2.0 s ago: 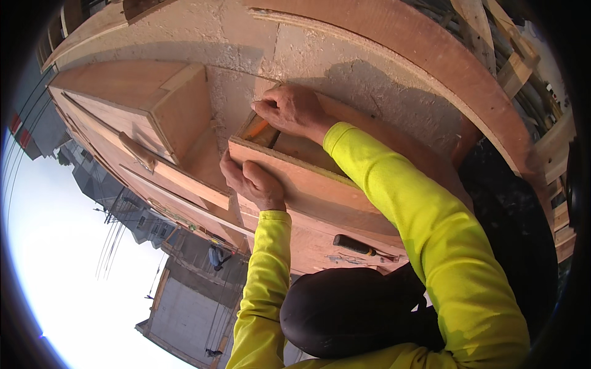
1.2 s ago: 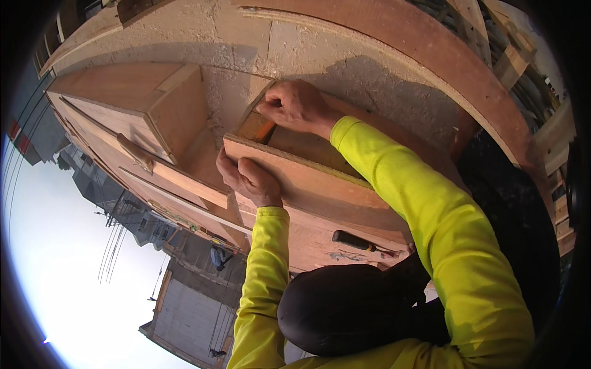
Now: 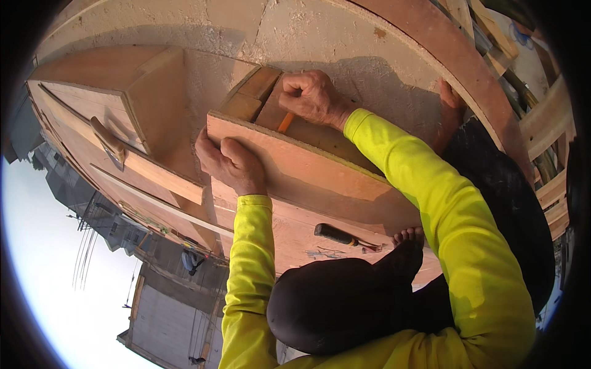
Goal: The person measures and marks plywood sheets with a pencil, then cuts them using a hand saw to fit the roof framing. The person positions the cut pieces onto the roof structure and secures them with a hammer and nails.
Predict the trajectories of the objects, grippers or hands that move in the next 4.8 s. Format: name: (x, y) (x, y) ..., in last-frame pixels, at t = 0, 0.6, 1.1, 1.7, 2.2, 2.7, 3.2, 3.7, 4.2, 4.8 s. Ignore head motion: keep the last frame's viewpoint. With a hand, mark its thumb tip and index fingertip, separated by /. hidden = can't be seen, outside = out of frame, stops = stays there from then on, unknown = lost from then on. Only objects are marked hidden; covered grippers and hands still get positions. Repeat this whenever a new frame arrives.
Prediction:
long plywood board: (328, 186) (346, 188) (354, 199) (375, 206) (388, 211) (401, 210) (407, 209) (417, 219) (426, 215) (436, 223)
orange pencil: (287, 121) (313, 118) (298, 115) (350, 149) (410, 181) (403, 177) (425, 187) (450, 200) (455, 195) (469, 214)
left hand: (224, 140)/(209, 125) (222, 135)/(206, 121) (259, 133)/(211, 126) (295, 145)/(241, 129) (288, 148)/(229, 131) (415, 209)/(367, 191) (415, 207)/(370, 190) (409, 197)/(362, 184) (417, 189)/(374, 178) (454, 223)/(438, 216)
right hand: (286, 101)/(303, 101) (297, 108)/(320, 106) (286, 104)/(303, 101) (343, 130)/(362, 134) (402, 163)/(418, 166) (400, 159)/(413, 163) (425, 172)/(436, 177) (448, 188)/(456, 190) (452, 185)/(460, 186) (466, 206)/(473, 206)

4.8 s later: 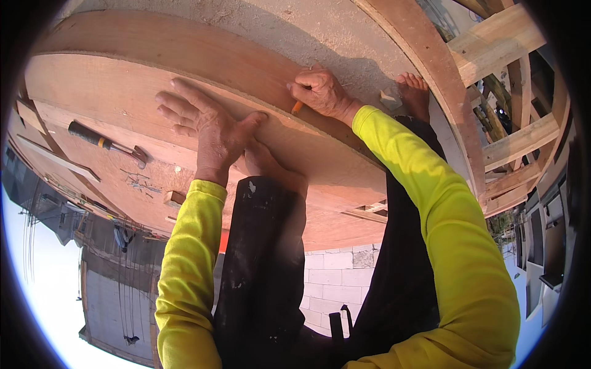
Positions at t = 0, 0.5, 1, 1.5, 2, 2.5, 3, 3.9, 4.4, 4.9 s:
long plywood board: (180, 101) (193, 111) (232, 129) (234, 132) (266, 138) (279, 144) (282, 149) (267, 146) (243, 131) (253, 143)
orange pencil: (298, 106) (312, 111) (337, 128) (367, 152) (370, 152) (382, 160) (401, 177) (365, 145) (301, 101) (394, 166)
left hand: (257, 118)/(173, 87) (260, 110)/(174, 82) (247, 108)/(165, 84) (223, 105)/(154, 88) (346, 166)/(296, 131) (345, 162)/(299, 131) (343, 160)/(301, 131) (348, 162)/(303, 128) stops
right hand: (284, 90)/(304, 93) (306, 96)/(323, 98) (327, 113)/(347, 115) (359, 136)/(373, 140) (360, 135)/(376, 138) (373, 145)/(388, 148) (394, 165)/(401, 166) (361, 130)/(374, 135) (300, 82)/(315, 86) (390, 153)/(399, 156)

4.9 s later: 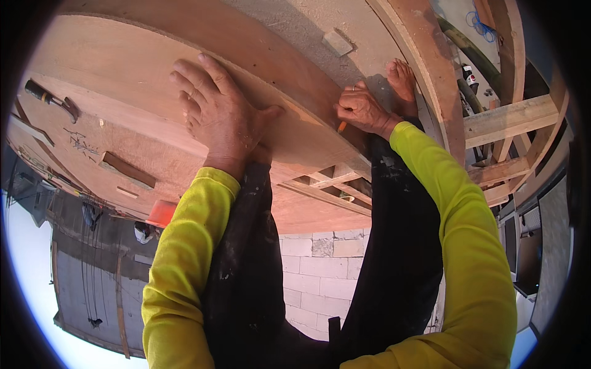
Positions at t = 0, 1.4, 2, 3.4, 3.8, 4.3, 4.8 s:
long plywood board: (143, 74) hidden hidden hidden hidden (29, 200) (35, 204)
orange pencil: (343, 125) (340, 177) (158, 273) (350, 88) (306, 36) outside (327, 118)
left hand: (274, 106)/(202, 54) (247, 214)/(255, 187) outside/(234, 363) (123, 128)/(147, 139) (104, 84)/(122, 84) (191, 99)/(183, 91) (293, 180)/(314, 176)
right hand: (337, 109)/(349, 113) (270, 312)/(265, 286) outside (304, 144)/(320, 93) (241, 86)/(253, 54) (220, 21)/outside (298, 148)/(302, 125)

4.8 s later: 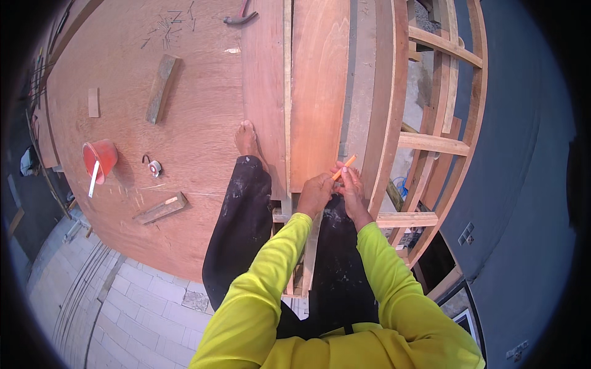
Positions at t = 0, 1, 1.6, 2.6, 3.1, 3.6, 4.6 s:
orange pencil: (344, 168) (189, 89) stops
left hand: (331, 178)/(334, 184) (298, 261)/(296, 257) (283, 265)/(281, 257) (332, 207)/(319, 208) (426, 101)/(431, 142) unknown
right hand: (345, 167)/(336, 164) (425, 232)/(423, 223) (439, 249)/(440, 241) (516, 237)/(504, 235) unknown

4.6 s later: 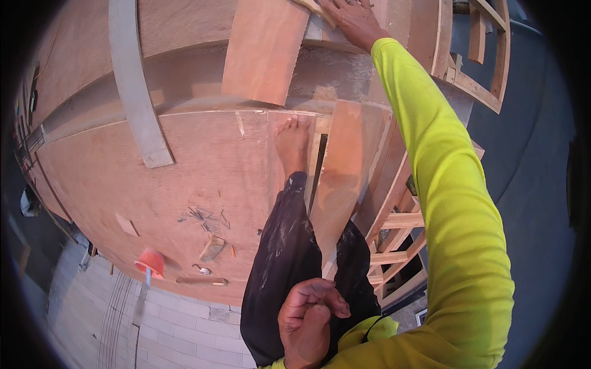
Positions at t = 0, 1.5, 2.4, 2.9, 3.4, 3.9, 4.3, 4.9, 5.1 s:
long plywood board: (332, 210) (294, 174) (279, 167) (277, 164) (274, 165) (280, 162) (272, 158) (272, 156) (299, 159)
hand saw with wooden handle: (309, 6) (388, 195) (379, 179) (381, 181) (386, 162) (388, 183) (383, 177) (380, 177) (377, 157)
left hand: (323, 298)/(330, 275) (374, 97)/(366, 90) (359, 87)/(350, 84) (358, 83)/(350, 82) (364, 91)/(352, 87) (362, 88)/(351, 86) (360, 89)/(350, 88) (366, 87)/(354, 89) (357, 84)/(349, 88)
right hand: (338, 14)/(327, 2) (380, 248)/(388, 245) (375, 247)/(381, 244) (379, 246)/(386, 244) (386, 233)/(393, 230) (386, 246)/(394, 240) (383, 243)/(391, 235) (382, 240)/(388, 232) (378, 231)/(386, 219)

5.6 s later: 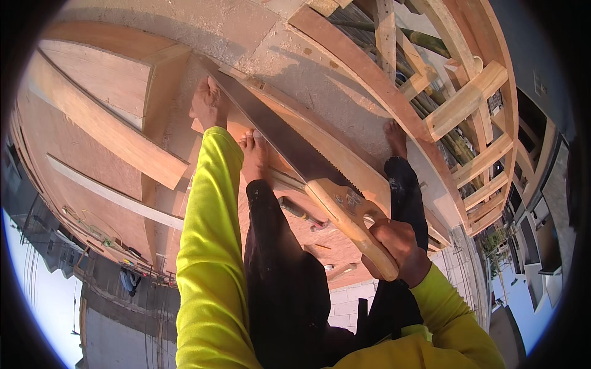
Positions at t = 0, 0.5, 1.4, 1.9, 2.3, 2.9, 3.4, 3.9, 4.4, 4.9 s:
long plywood board: (282, 159) (289, 161) (289, 161) (281, 158) (288, 158) (287, 158) (281, 157) (287, 156) stops
hand saw with wooden handle: (305, 161) (333, 183) (329, 174) (304, 145) (317, 162) (287, 119) (308, 149) (340, 185) (355, 198) (337, 171)
left hand: (223, 70)/(229, 74) (219, 67)/(223, 69) (218, 74)/(220, 75) (221, 72)/(222, 72) (224, 73)/(227, 76) (221, 78)/(223, 79) (215, 76)/(215, 76) stops
right hand: (356, 241)/(361, 228) (374, 260)/(376, 253) (369, 252)/(375, 240) (349, 228)/(353, 212) (360, 244)/(364, 232) (331, 213)/(334, 187) (351, 238)/(358, 223) (372, 258)/(378, 248) (387, 263)/(394, 253) (368, 240)/(373, 226)

